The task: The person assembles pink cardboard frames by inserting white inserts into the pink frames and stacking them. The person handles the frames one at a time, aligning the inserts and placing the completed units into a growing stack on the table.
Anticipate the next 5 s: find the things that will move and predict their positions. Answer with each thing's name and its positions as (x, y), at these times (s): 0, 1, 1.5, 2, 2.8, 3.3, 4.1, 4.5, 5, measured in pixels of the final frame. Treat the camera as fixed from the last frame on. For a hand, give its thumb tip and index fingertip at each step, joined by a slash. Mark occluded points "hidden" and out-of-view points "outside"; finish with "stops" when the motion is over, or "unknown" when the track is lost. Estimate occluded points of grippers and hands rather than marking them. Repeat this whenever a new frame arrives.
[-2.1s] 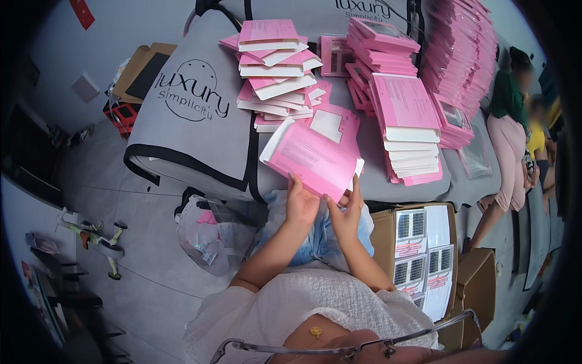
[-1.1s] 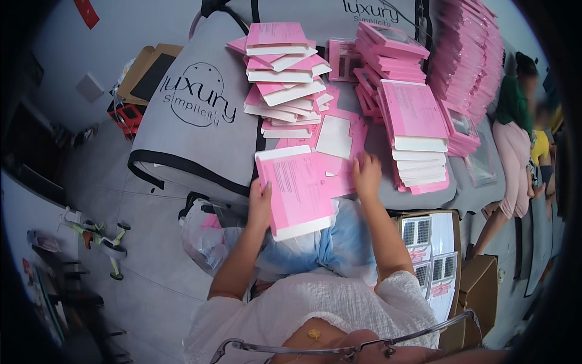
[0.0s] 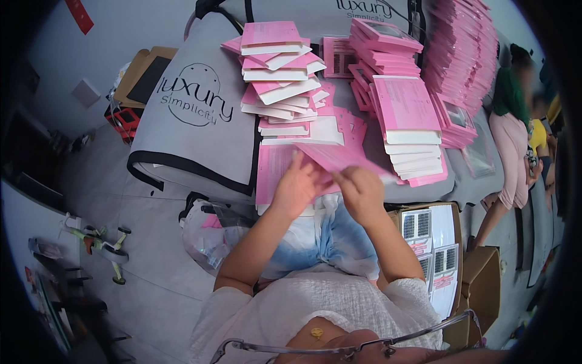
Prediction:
pink cardboard box: (341, 160) (328, 179) (320, 192) (317, 194) (331, 179) (330, 178) (374, 186) (371, 196) (361, 191)
stack of folded pink boxes: (408, 124) (385, 132) (385, 133) (394, 132) stops
left hand: (296, 156)/(315, 148) (287, 173)/(289, 161) (274, 187)/(276, 180) (276, 192)/(278, 185) (299, 192)/(302, 182) (315, 194)/(322, 185) (346, 224)/(344, 182) (344, 230)/(355, 195) (346, 206)/(348, 194)
right hand: (342, 184)/(336, 174) (429, 159)/(436, 151) (335, 152)/(330, 135) (358, 154)/(354, 136) (338, 228)/(342, 212) (331, 213)/(355, 190) (380, 215)/(379, 192) (372, 228)/(367, 216) (360, 178)/(357, 163)

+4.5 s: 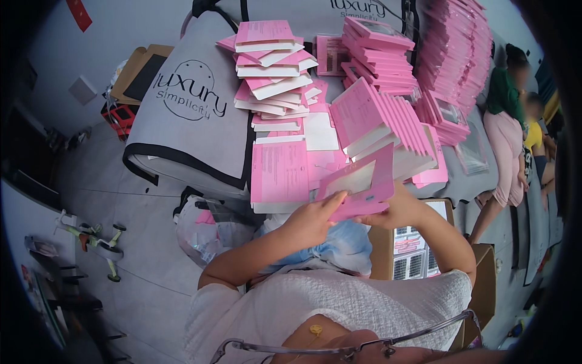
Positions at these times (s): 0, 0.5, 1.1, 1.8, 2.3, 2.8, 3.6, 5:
pink cardboard box: (358, 183) (350, 180) (321, 197) (276, 158) (278, 149) (277, 145) (270, 143) (270, 143)
pink cardboard box: (320, 133) (320, 133) (320, 133) (320, 133) (322, 135) (327, 162) (316, 171) (317, 176)
left hand: (335, 222)/(346, 187) (337, 199)/(340, 187) (308, 204)/(311, 198) (297, 211)/(296, 176) (285, 199)/(286, 180) (278, 187)/(274, 175) (284, 184)/(289, 172) (295, 195)/(317, 185)
right hand: (362, 219)/(358, 207) (350, 170)/(347, 155) (347, 193)/(350, 175) (318, 170)/(326, 151) (336, 169)/(332, 155) (355, 197)/(345, 187) (340, 217)/(334, 208) (322, 220)/(338, 191)

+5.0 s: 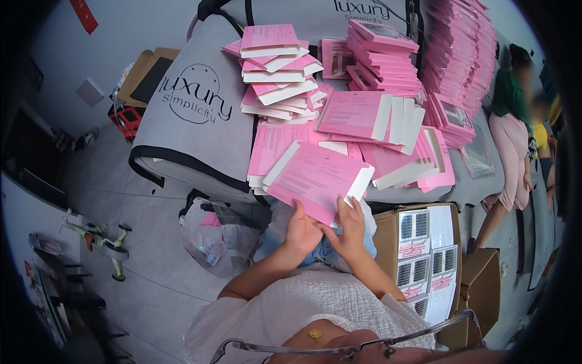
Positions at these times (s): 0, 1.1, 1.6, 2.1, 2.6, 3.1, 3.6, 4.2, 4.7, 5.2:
pink cardboard box: (318, 180) (348, 189) (359, 191) (349, 193) (306, 182) (306, 172) (301, 176) (298, 173) (301, 175) (302, 194)
left hand: (298, 199)/(321, 189) (332, 233)/(338, 205) (348, 234)/(345, 193) (346, 206)/(347, 189) (294, 197)/(300, 186) (296, 199)/(302, 192) (294, 198)/(303, 193) (295, 191)/(300, 186) (297, 193)/(302, 186) (291, 206)/(291, 199)
right hand: (325, 224)/(341, 195) (349, 209)/(356, 176) (357, 214)/(375, 204) (337, 179)/(347, 159) (331, 221)/(360, 200) (337, 210)/(358, 181) (324, 209)/(349, 174) (314, 206)/(330, 185) (316, 204)/(341, 181) (295, 192)/(289, 175)

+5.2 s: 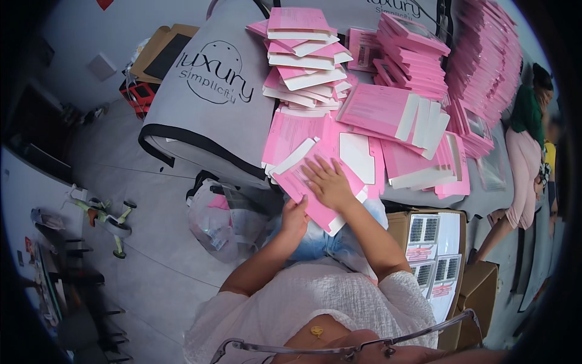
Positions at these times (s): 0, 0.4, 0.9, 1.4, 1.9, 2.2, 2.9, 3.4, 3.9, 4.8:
pink cardboard box: (318, 187) (309, 174) (307, 145) (307, 142) (300, 138) (300, 141) (310, 142) (298, 130) (292, 120) (298, 152)
bunch of flat pink box blanks: (360, 161) (360, 161) (360, 161) (360, 161) (360, 161) (360, 161) (360, 161) (348, 153) (331, 161) (348, 236)
pink cardboard box: (356, 157) (356, 157) (356, 157) (356, 157) (356, 157) (356, 157) (356, 157) (355, 148) (340, 156) (374, 259)
left hand: (305, 197)/(306, 190) (284, 184)/(285, 173) (280, 176)/(267, 153) (279, 163)/(284, 149) (267, 161)/(273, 145) (270, 162)/(277, 147) (307, 186)/(312, 159) (287, 149)/(290, 132) (291, 131)/(291, 116) (282, 171)/(290, 157)
right hand: (311, 183)/(307, 166) (343, 182)/(350, 164) (330, 162)/(335, 151) (328, 165)/(330, 152) (308, 156)/(326, 148) (316, 153)/(319, 157) (371, 179)/(371, 180) (363, 150)/(359, 151) (349, 161)/(349, 156) (389, 253)/(388, 241)

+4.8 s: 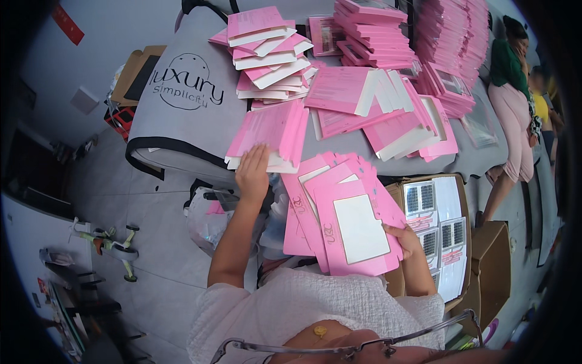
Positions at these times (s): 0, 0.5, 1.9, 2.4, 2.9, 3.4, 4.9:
pink cardboard box: (263, 135) (274, 149) stops
bunch of flat pink box blanks: (334, 211) (364, 215) (294, 207) (281, 236) (311, 205) stops
pink cardboard box: (360, 227) (385, 239) (322, 217) (331, 235) (339, 211) (310, 206) (304, 194)
left hand: (263, 162)/(267, 147) (282, 182)/(289, 163) (311, 241)/(316, 234) (308, 257)/(320, 255) (357, 265)/(366, 260) (289, 194)/(287, 182) (280, 202)/(255, 179)
right hand: (385, 225)/(383, 215) (410, 249)/(412, 235) (357, 180)/(359, 162) (365, 200)/(365, 187) (359, 167)/(358, 161) (362, 181)/(361, 179) (372, 208)/(374, 216)

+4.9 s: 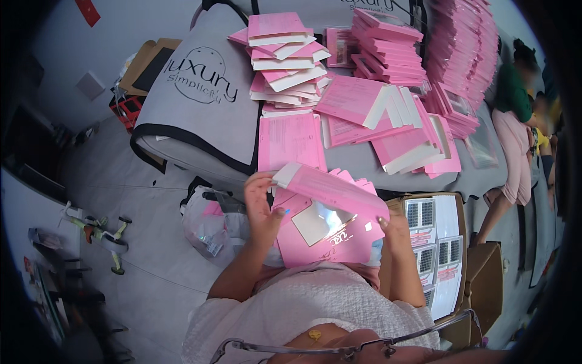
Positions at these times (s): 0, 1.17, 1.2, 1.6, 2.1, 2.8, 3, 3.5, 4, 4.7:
pink cardboard box: (331, 192) (333, 219) (333, 221) (325, 228) (315, 235) (312, 244) (312, 248) (303, 252) (299, 256) (316, 250)
left hand: (289, 204)/(265, 179) (285, 242)/(300, 233) (287, 243)/(300, 235) (285, 231)/(293, 241) (289, 202)/(312, 212) (293, 252)/(308, 231) (300, 252)/(312, 233) (294, 243)/(302, 234) (291, 248)/(295, 239) (287, 232)/(287, 225)
right hand: (379, 219)/(379, 227) (377, 237)/(383, 243) (377, 235)/(383, 243) (380, 211)/(373, 226) (337, 235)/(337, 199) (325, 250)/(329, 211) (324, 249)/(329, 216) (319, 251)/(322, 226) (310, 255)/(317, 231) (333, 245)/(335, 218)

